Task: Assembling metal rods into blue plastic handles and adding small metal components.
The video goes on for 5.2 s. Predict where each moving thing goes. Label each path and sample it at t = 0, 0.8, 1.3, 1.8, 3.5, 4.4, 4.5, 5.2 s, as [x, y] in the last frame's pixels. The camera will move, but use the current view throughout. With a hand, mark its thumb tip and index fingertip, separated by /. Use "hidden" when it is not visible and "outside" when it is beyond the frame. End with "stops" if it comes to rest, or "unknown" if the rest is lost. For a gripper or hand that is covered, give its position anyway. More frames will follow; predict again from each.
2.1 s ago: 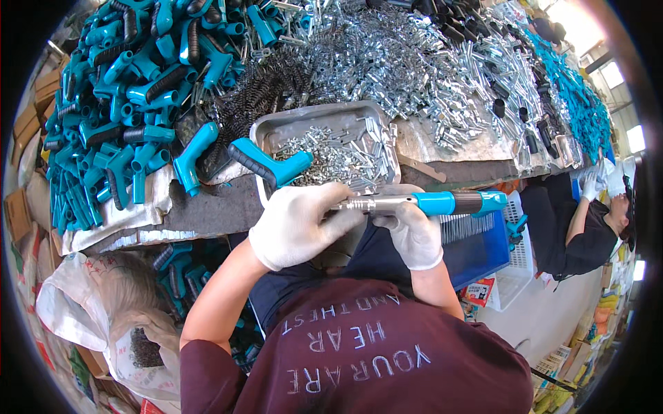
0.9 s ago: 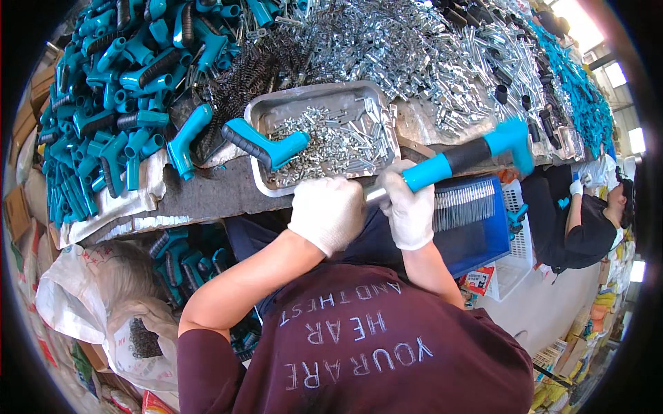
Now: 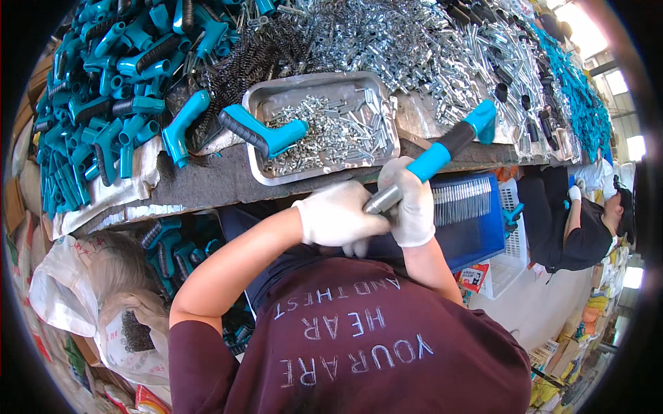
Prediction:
blue spray gun with black sleeve and metal barrel: [440, 152] [451, 159] [444, 173] [352, 213] hidden hidden hidden [328, 238]
left hand: [381, 228]/[361, 235] [378, 207]/[357, 210] [378, 222]/[368, 218] [302, 211]/[303, 202] [349, 221]/[345, 209] [345, 219]/[339, 206] [348, 220]/[343, 207] [340, 236]/[332, 225]
right hand: [400, 168]/[393, 175] [402, 168]/[397, 175] [378, 194]/[382, 192] [359, 226]/[364, 217] [317, 216]/[313, 216] [303, 220]/[316, 210] [305, 219]/[316, 215] [338, 216]/[333, 218]

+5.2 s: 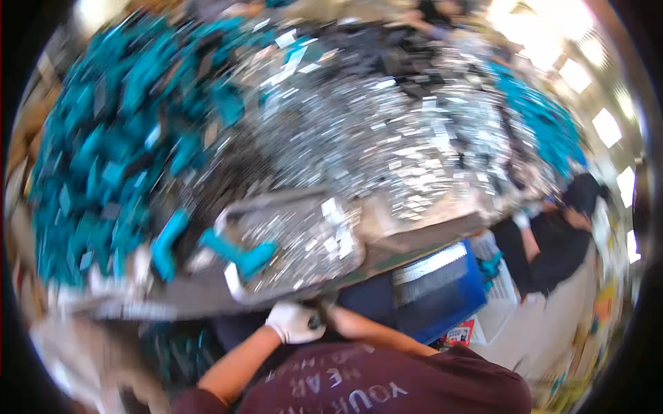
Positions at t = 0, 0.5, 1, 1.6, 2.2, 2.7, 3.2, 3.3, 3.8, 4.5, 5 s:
blue spray gun with black sleeve and metal barrel: [314, 322] [214, 373] [198, 398] hidden hidden hidden hidden hidden hidden hidden hidden
blue handle with black grip: [239, 256] [239, 256] [239, 256] [265, 245] [267, 73] stops
stepped metal tube: hidden hidden hidden hidden hidden hidden [375, 209] [354, 232] [210, 294] [221, 282] [261, 274]
thin metal rod: hidden hidden hidden hidden hidden hidden hidden hidden hidden [465, 107] [325, 270]
left hand: [323, 325]/[315, 315] [213, 377]/[215, 372] [185, 379]/[190, 389] [238, 253]/[248, 237] [246, 164]/[258, 110] [258, 288]/[259, 273] [306, 253]/[314, 235] [315, 246]/[326, 229] [195, 277]/[209, 290] [205, 263]/[224, 281] [251, 260]/[265, 264]
right hand: [323, 298]/[318, 300] [306, 277]/[298, 283] [322, 279]/[313, 283] [319, 304]/[314, 306] [414, 233]/[405, 229] [449, 157]/[456, 153] [405, 225]/[403, 221] [377, 250]/[373, 241] [453, 112]/[454, 107] [464, 109]/[473, 113] [327, 278]/[326, 264]

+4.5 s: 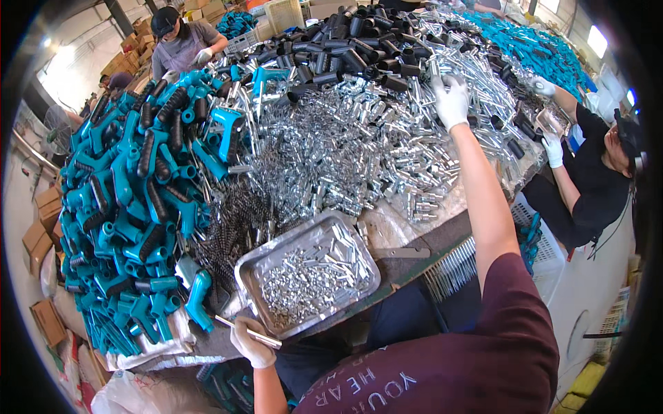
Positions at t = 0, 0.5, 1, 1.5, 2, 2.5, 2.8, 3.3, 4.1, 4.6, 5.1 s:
plain blue plastic handle: [198, 300] [198, 300] [198, 300] [198, 300] [198, 300] [198, 300] [198, 300] [198, 300] [196, 293] [201, 292] [172, 179]
stepped metal tube: [252, 333] [269, 329] [284, 334] [254, 330] [247, 332] [218, 332] [222, 333] [273, 333] [206, 306] [210, 309] [174, 203]
thin metal rod: [435, 78] [332, 306] hidden hidden hidden hidden hidden hidden hidden hidden hidden
left hand: [232, 321]/[254, 332] [254, 323]/[272, 318] [298, 335]/[304, 311] [233, 314]/[263, 320] [218, 317]/[248, 317] [186, 318]/[211, 315] [192, 320]/[217, 318] [266, 335]/[287, 322] [217, 310]/[203, 311] [216, 313]/[196, 314] [185, 205]/[176, 217]
right hand: [435, 80]/[447, 80] [334, 314]/[332, 300] [321, 320]/[317, 329] [304, 334]/[293, 344] [300, 333]/[300, 354] [313, 350]/[323, 360] [331, 347]/[343, 342] [322, 324]/[322, 343] [319, 275]/[324, 270] [249, 202]/[243, 194] [273, 173]/[279, 164]

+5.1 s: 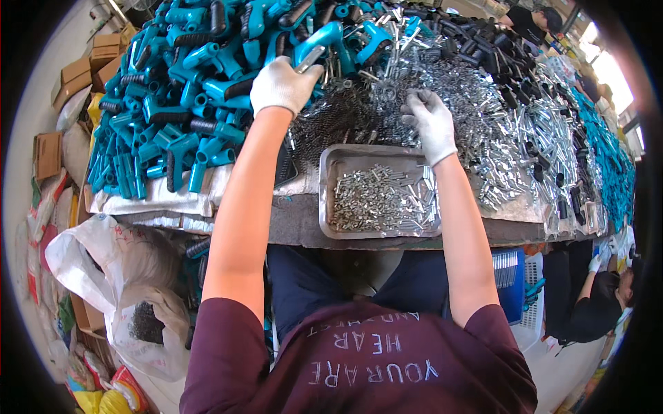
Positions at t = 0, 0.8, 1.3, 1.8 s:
plain blue plastic handle: [316, 43] [353, 72] stops
stepped metal tube: [307, 62] [393, 115] [378, 110] [374, 106]
left hand: [321, 68]/[295, 76] [412, 118]/[406, 129] [401, 122]/[391, 124] [388, 119]/[381, 122]
right hand: [410, 95]/[411, 93] [424, 128]/[419, 120] [409, 128]/[412, 129] [405, 140]/[412, 125]

